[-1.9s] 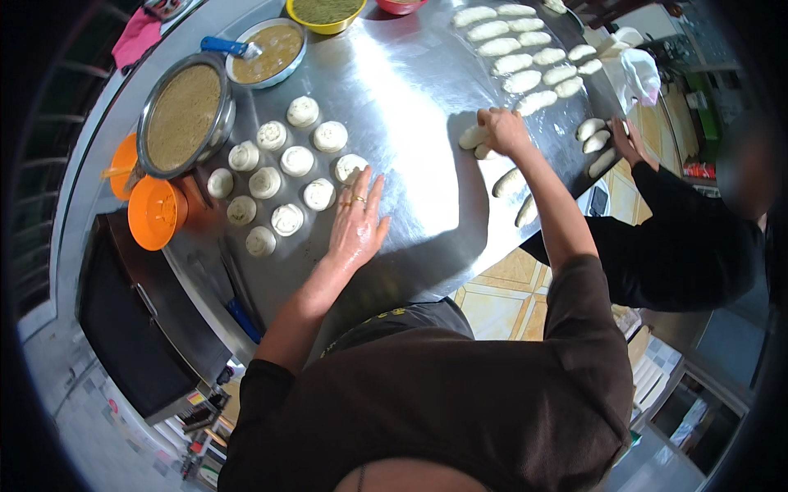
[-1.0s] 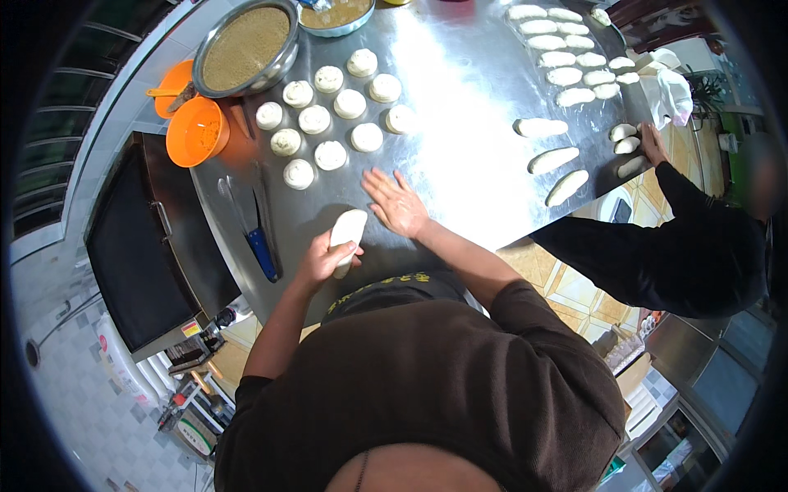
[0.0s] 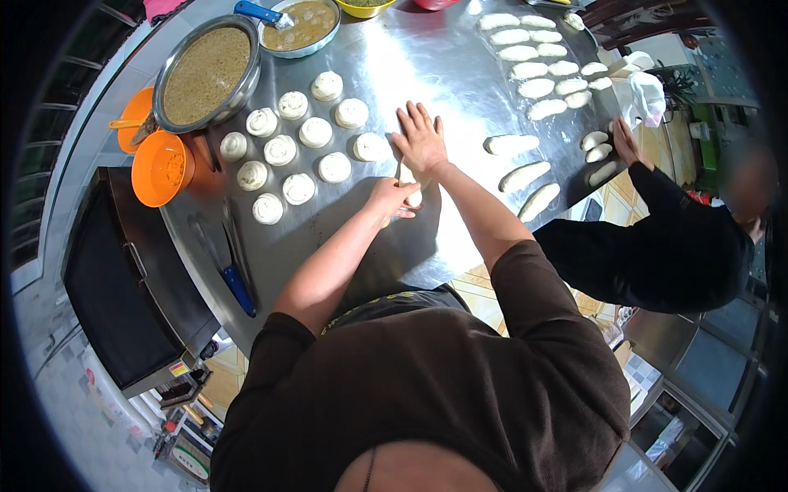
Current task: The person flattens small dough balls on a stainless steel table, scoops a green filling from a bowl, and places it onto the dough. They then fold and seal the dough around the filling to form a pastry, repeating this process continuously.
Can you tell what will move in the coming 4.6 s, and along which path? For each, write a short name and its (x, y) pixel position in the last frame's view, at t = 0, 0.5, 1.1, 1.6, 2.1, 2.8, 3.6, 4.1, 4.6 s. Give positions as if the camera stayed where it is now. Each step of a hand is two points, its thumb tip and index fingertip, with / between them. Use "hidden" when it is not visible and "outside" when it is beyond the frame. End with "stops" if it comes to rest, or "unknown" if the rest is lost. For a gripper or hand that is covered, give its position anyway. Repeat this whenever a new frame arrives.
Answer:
left hand: (418, 186)/(416, 190) (410, 201)/(406, 206) (410, 206)/(401, 212) (410, 201)/(402, 205) (399, 201)/(392, 206) (405, 212)/(400, 212) (410, 213)/(404, 215) (404, 206)/(401, 206) (396, 208)/(394, 210)
right hand: (393, 137)/(401, 109) (387, 158)/(399, 126) (321, 45)/(316, 20) (390, 76)/(380, 59) (415, 205)/(410, 181) (405, 22)/(397, 18) outside (420, 155)/(416, 150) (410, 217)/(406, 192)

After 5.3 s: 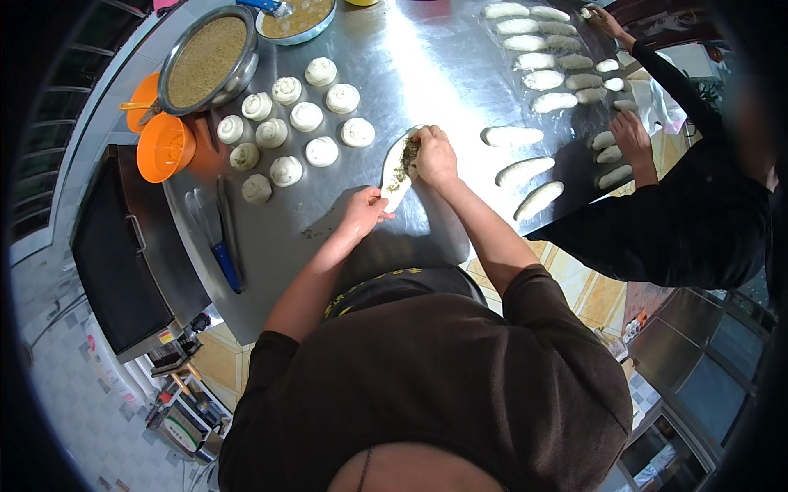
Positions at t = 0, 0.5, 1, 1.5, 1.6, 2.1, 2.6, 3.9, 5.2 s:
left hand: (386, 198)/(388, 199) (375, 192)/(382, 203) (388, 200)/(387, 199) (383, 205)/(384, 203) (383, 206)/(384, 204) (381, 204)/(383, 203) (383, 203)/(384, 204) (386, 196)/(388, 192) (399, 180)/(390, 181)
right hand: (423, 150)/(418, 138) (394, 216)/(394, 199) (437, 122)/(438, 118) (416, 139)/(418, 132) (411, 141)/(411, 137) (407, 153)/(404, 147) (403, 156)/(388, 146) (416, 159)/(411, 135) (401, 190)/(379, 155)

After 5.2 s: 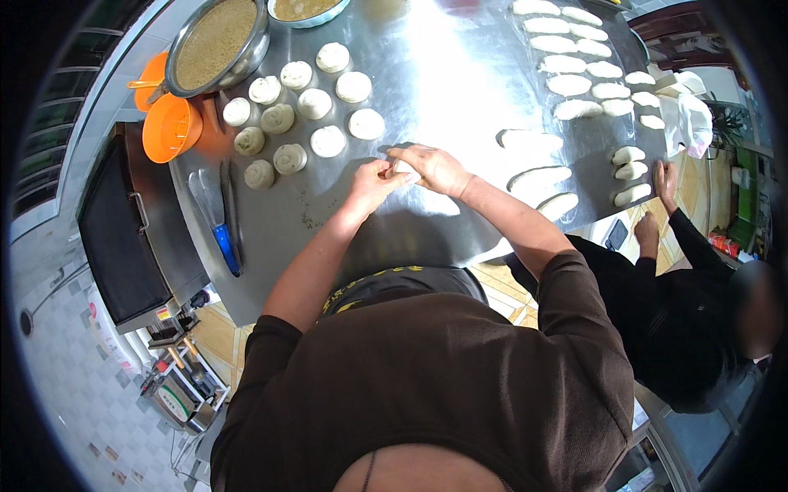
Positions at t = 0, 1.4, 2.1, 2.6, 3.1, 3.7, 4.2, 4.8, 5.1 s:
white dough piece: (404, 170) (364, 44) (374, 41) stops
white dough piece: (531, 140) (531, 140) (524, 141) (420, 175) (420, 157) (414, 171) (423, 145) (425, 142) (420, 148)
left hand: (408, 175)/(398, 174) (389, 134)/(393, 123) (429, 185)/(437, 178) (427, 178)/(428, 178) (424, 164)/(424, 167) (422, 178)/(419, 184) (423, 176)/(420, 187) (424, 176)/(419, 187) (416, 171)/(414, 184)
right hand: (409, 184)/(389, 147) (364, 56)/(357, 31) (530, 148)/(529, 133) (424, 146)/(422, 140) (400, 112)/(409, 82) (390, 134)/(404, 99) (344, 27)/outside outside (438, 134)/(434, 120)

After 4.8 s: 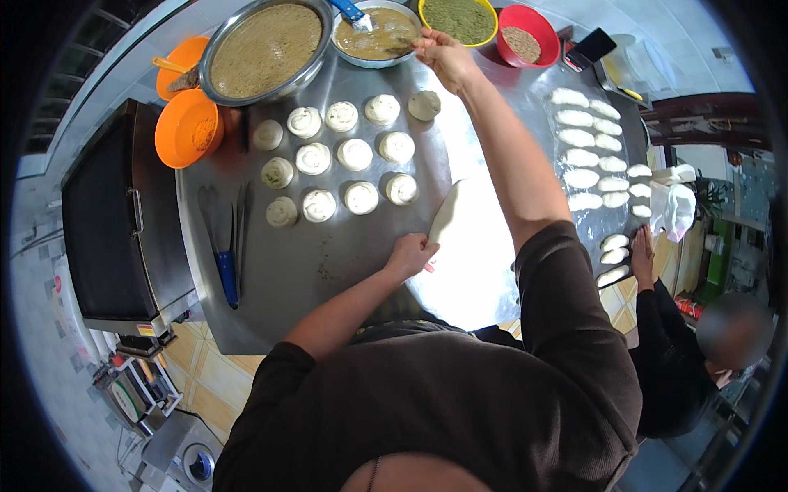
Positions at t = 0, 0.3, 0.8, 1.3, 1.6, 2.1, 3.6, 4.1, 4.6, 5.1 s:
left hand: (438, 245)/(430, 254) (431, 238)/(425, 249) (427, 238)/(425, 245) (429, 247)/(427, 256) (432, 252)/(427, 259) (433, 252)/(428, 261) (422, 243)/(422, 248) (422, 245)/(423, 251) (419, 244)/(421, 250) (414, 244)/(417, 250)
right hand: (422, 55)/(420, 33) (457, 208)/(456, 192) (454, 225)/(459, 197) (468, 196)/(465, 182) (473, 42)/(470, 38) (459, 21)/(458, 18) (438, 247)/(445, 220) (464, 198)/(461, 183) (444, 263)/(440, 244) (447, 189)/(449, 190)

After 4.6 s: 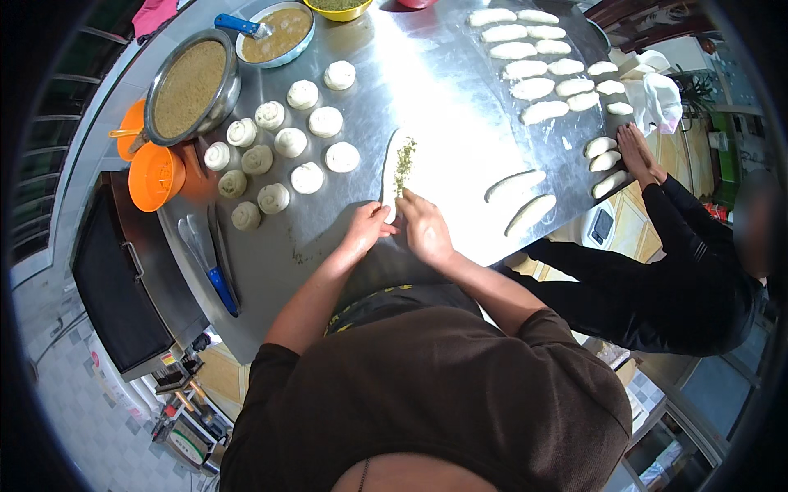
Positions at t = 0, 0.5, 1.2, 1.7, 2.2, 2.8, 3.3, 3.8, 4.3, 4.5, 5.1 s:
white dough piece: (399, 169) (394, 178) (394, 183) (394, 187) (391, 190) (390, 190) (392, 179) (389, 175) (391, 186) stops
left hand: (387, 205)/(392, 211) (384, 206)/(389, 212) (388, 207)/(393, 211) (389, 214)/(390, 217) (383, 220)/(383, 222) (382, 223)/(382, 225) (385, 199)/(384, 204) (391, 190)/(388, 192) (390, 187)/(385, 191) (388, 186)/(386, 189) (380, 183)/(383, 185)
right hand: (413, 216)/(403, 197) (397, 143)/(400, 144) (406, 163)/(393, 153) (403, 169)/(385, 159) (396, 169)/(387, 150) (393, 182)/(391, 152) (396, 191)/(394, 160) (397, 200)/(401, 163) (401, 208)/(369, 165) (402, 206)/(371, 166) (397, 189)/(382, 158)

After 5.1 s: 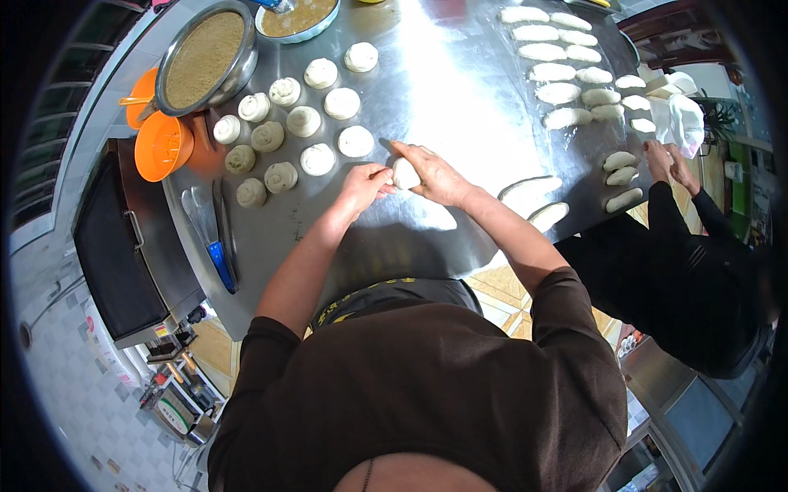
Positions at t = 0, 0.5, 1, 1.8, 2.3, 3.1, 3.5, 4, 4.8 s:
white dough piece: (405, 173) (393, 173) (404, 82) (398, 49) (404, 43) (396, 43) stops
clear plastic film: (565, 71) (565, 71) (565, 71) (565, 71) (565, 71) (565, 71) (564, 67) (563, 50) (587, 48)
left hand: (390, 171)/(394, 174) (383, 180)/(397, 187) (383, 152)/(383, 142) (378, 29)/(375, 35) (406, 47)/(408, 29) (430, 194)/(431, 167) (428, 198)/(437, 178) stops
right hand: (408, 179)/(395, 146) (393, 193)/(399, 159) (397, 88)/(405, 62) (465, 123)/(463, 97) (540, 203)/(535, 179) (519, 117)/(523, 99) (562, 51)/(566, 54) (515, 27)/(529, 14) (534, 19)/(523, 3)

